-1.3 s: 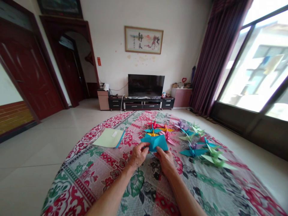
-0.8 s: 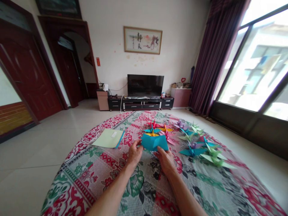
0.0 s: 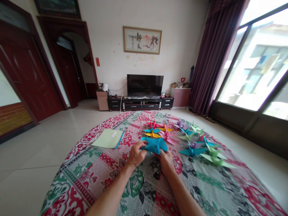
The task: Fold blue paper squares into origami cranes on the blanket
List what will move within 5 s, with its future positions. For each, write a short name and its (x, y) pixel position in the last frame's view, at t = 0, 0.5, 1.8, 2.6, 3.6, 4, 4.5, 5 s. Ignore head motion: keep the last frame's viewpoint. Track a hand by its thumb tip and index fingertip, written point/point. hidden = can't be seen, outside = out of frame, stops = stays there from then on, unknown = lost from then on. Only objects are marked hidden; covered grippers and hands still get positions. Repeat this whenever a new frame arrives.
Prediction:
left hand: (144, 151)/(148, 149) (144, 152)/(149, 149) (145, 149)/(149, 146) (149, 147)/(146, 138) (152, 148)/(152, 145) (151, 149)/(151, 148) (149, 149)/(149, 146) (150, 149)/(151, 147)
right hand: (158, 148)/(156, 148) (157, 150)/(155, 149) (155, 151)/(155, 154) (155, 149)/(152, 148) (156, 147)/(155, 145) (154, 148)/(152, 147) (153, 154)/(151, 145) (155, 147)/(157, 142)

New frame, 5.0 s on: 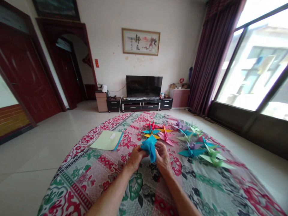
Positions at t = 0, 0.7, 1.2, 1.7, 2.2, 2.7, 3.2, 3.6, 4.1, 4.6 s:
left hand: (149, 151)/(150, 149) (146, 152)/(146, 152) (147, 151)/(147, 152) (147, 150)/(147, 151) (147, 150)/(147, 151) (144, 145)/(143, 147) (146, 148)/(145, 150) (147, 147)/(146, 149) (145, 146)/(144, 149) (146, 149)/(147, 147)
right hand: (154, 148)/(156, 143) (153, 156)/(152, 156) (154, 154)/(151, 156) (155, 153)/(152, 154) (154, 158)/(149, 151) (156, 153)/(153, 150) (155, 149)/(154, 146) (156, 149)/(156, 147) (156, 147)/(159, 147) (149, 152)/(151, 142)

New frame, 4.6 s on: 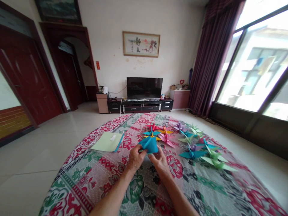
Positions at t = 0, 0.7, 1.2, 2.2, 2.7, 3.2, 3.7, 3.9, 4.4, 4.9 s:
right hand: (150, 154)/(152, 143) (152, 153)/(151, 152) (149, 155)/(150, 146) (154, 150)/(157, 148) (154, 151)/(159, 146) (150, 153)/(152, 148) (152, 153)/(150, 150) (152, 153)/(149, 151) (153, 151)/(155, 145) (155, 149)/(160, 143)

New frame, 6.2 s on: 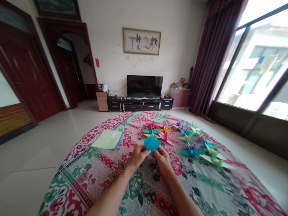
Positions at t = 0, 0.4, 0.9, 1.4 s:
left hand: (150, 151)/(151, 152) (150, 150)/(151, 149) (147, 146)/(148, 146) (142, 148)/(146, 138)

